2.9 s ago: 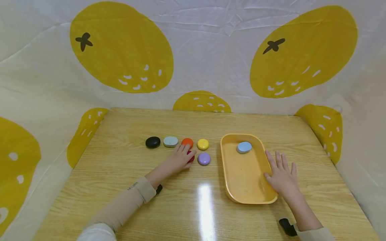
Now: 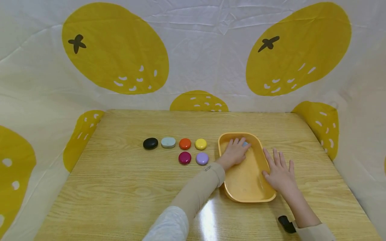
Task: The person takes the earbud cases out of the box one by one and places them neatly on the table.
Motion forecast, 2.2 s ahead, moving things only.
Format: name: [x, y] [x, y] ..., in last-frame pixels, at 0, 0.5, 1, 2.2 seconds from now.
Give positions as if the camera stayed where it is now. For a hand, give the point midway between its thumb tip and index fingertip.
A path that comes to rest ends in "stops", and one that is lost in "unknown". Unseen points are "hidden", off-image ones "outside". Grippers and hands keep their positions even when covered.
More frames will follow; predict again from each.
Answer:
light blue oval earbud case: [244, 144] [245, 145] [231, 145] hidden
left hand: [250, 151] [251, 150] [234, 151] unknown

